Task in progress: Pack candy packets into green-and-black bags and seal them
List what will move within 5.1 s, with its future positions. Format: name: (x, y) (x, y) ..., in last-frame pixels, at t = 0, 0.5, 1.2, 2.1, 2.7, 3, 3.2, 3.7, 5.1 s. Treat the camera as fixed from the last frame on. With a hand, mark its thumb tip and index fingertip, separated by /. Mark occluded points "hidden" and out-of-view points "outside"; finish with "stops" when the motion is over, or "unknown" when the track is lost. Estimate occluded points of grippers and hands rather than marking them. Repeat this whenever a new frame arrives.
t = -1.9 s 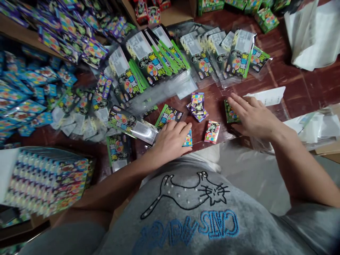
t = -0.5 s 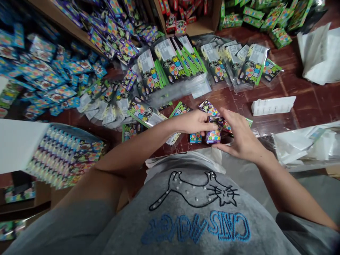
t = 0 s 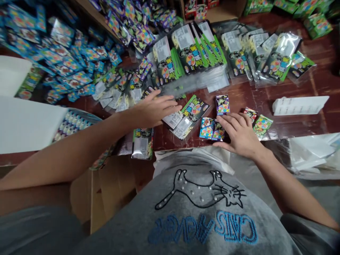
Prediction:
green-and-black bag: (150, 99) (170, 114) (186, 130) (191, 128) (193, 127) (191, 123) (195, 126) (193, 125) (198, 122)
blue candy packet: (207, 128) (205, 128) (208, 139) (211, 130) hidden hidden hidden hidden hidden
purple candy packet: (218, 131) (216, 131) (216, 140) (220, 132) (219, 131) (215, 126) (215, 126) (215, 126) hidden
red candy packet: (249, 115) (249, 115) (249, 115) (249, 115) (249, 115) (249, 115) (245, 119) (233, 119) (220, 124)
green candy packet: (262, 126) (262, 126) (262, 126) (262, 126) (262, 126) (262, 126) (254, 125) (243, 125) (228, 126)
left hand: (165, 123)/(180, 108) (167, 124)/(179, 108) (191, 144)/(198, 119) (195, 144)/(199, 117) (197, 145)/(204, 116) (195, 139)/(200, 112) (195, 140)/(202, 114) (196, 140)/(202, 115) (201, 138)/(208, 113)
right hand: (212, 145)/(216, 117) (208, 140)/(206, 123) (208, 150)/(208, 128) (217, 146)/(221, 123) (218, 147)/(215, 123) (227, 144)/(241, 111) (236, 136)/(252, 112) (234, 143)/(236, 107) (228, 137)/(225, 110)

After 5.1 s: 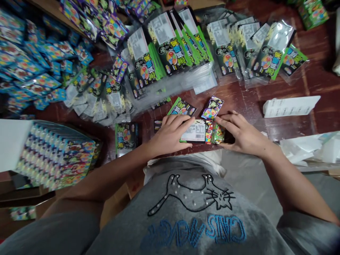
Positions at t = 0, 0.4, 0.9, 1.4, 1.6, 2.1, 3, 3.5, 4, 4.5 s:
green-and-black bag: (185, 131) (184, 133) (185, 135) (187, 132) (182, 135) (187, 136) (200, 147) (199, 147) (200, 149) (211, 151)
green candy packet: (218, 132) (217, 133) (212, 137) (216, 132) (223, 128) (218, 125) hidden hidden hidden hidden
left hand: (190, 145)/(197, 119) (191, 146)/(197, 121) (190, 146)/(198, 124) (192, 146)/(195, 120) (188, 147)/(194, 125) (192, 149)/(194, 124) (202, 132)/(200, 107) (197, 124)/(201, 121) (205, 127)/(202, 126) (220, 131)/(216, 128)
right hand: (218, 144)/(214, 117) (215, 144)/(214, 117) (213, 150)/(210, 131) (214, 145)/(221, 122) (230, 138)/(220, 123) (214, 135)/(225, 110) (218, 128)/(214, 121) (216, 134)/(217, 124) (214, 130)/(217, 131) (235, 138)/(231, 137)

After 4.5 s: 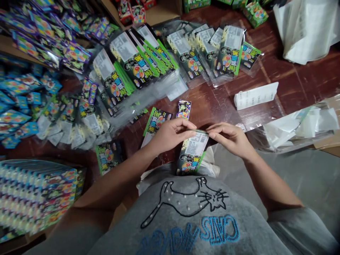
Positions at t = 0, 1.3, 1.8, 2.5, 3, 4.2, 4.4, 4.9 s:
green-and-black bag: (192, 152) (203, 150) (202, 114) (186, 152) (182, 154) (196, 151) (198, 151) (198, 148)
white sticker sheet: (256, 96) (256, 96) (256, 96) (256, 96) (256, 96) (219, 126) (219, 134) (212, 135)
left hand: (197, 132)/(194, 130) (211, 132)/(210, 129) (181, 132)/(165, 108) (184, 152)/(181, 128) (179, 136)/(177, 134) (206, 119)/(205, 116) (208, 120)/(210, 122) (207, 119)/(207, 125)
right hand: (210, 135)/(208, 136) (215, 131)/(215, 128) (228, 129)/(238, 115) (198, 139)/(196, 133) (193, 137)/(191, 135) (213, 119)/(211, 107) (214, 118)/(210, 114) (211, 123)/(208, 118)

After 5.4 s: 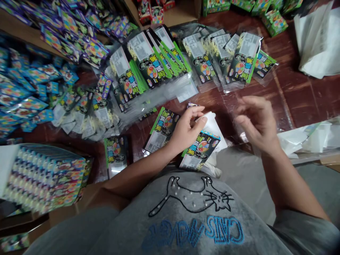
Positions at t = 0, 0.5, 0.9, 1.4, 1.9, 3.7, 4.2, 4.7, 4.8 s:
green-and-black bag: (200, 149) (191, 150) (185, 152) (190, 152) (182, 159) (103, 164) stops
green-and-black bag: (161, 130) (161, 130) (161, 130) (161, 130) (161, 130) (161, 130) (161, 130) (161, 130) (147, 142)
white sticker sheet: (215, 130) (242, 109) stops
left hand: (205, 120)/(206, 116) (189, 127)/(190, 124) (184, 139)/(185, 136) (186, 137)/(187, 137) (179, 146)/(181, 143) unknown
right hand: (231, 125)/(235, 107) (204, 133)/(204, 113) (197, 141)/(193, 121) (192, 135)/(184, 130) (181, 144)/(178, 128) unknown

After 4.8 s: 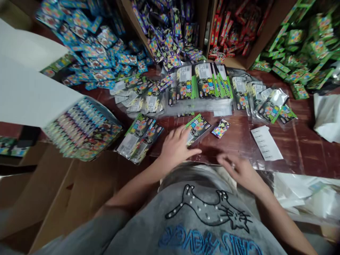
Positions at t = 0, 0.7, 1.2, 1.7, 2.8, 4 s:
green-and-black bag: (193, 131) (192, 139) (191, 128) (179, 135) stops
left hand: (195, 152)/(188, 135) (197, 145)/(198, 138) (191, 128)/(188, 132) (142, 81)/(141, 73) (204, 139)/(211, 121) (231, 57)/(232, 49)
right hand: (219, 161)/(218, 161) (202, 135)/(204, 138) (198, 124)/(200, 128) (178, 101)/(180, 97) (215, 149)/(216, 121) (284, 76)/(295, 80)

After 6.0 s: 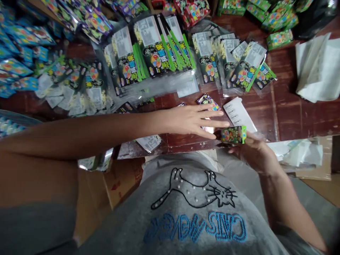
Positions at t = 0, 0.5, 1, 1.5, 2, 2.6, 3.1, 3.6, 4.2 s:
green-and-black bag: (143, 138) (139, 129) (142, 133) (134, 130) (143, 131) (140, 132) (147, 139) (152, 135) (154, 134)
blue candy packet: (171, 121) (171, 121) (171, 121) (168, 115) (173, 122) (174, 116) (176, 133) (183, 124) (177, 130)
purple candy packet: (181, 116) (181, 116) (181, 116) (185, 121) (188, 127) (186, 120) (183, 132) (190, 127) (190, 126)
red candy packet: (208, 127) (205, 125) (205, 125) (205, 125) hidden hidden hidden hidden (201, 130)
green candy packet: (233, 135) (228, 131) (231, 138) (227, 129) (230, 127) stops
left hand: (193, 132)/(215, 142) (132, 139)/(156, 134) (151, 146)/(155, 122) (197, 132)/(204, 114) (155, 149)/(157, 117) (156, 144)/(151, 119) (161, 150)/(160, 124) (164, 145)/(161, 119) (165, 145)/(165, 121)
right hand: (242, 141)/(226, 130) (224, 137)/(239, 115) (223, 148)/(225, 130) (227, 140)/(237, 135) (194, 153)/(184, 122) (171, 135)/(167, 109) (178, 149)/(169, 129) (180, 140)/(182, 118) (189, 137)/(190, 113)

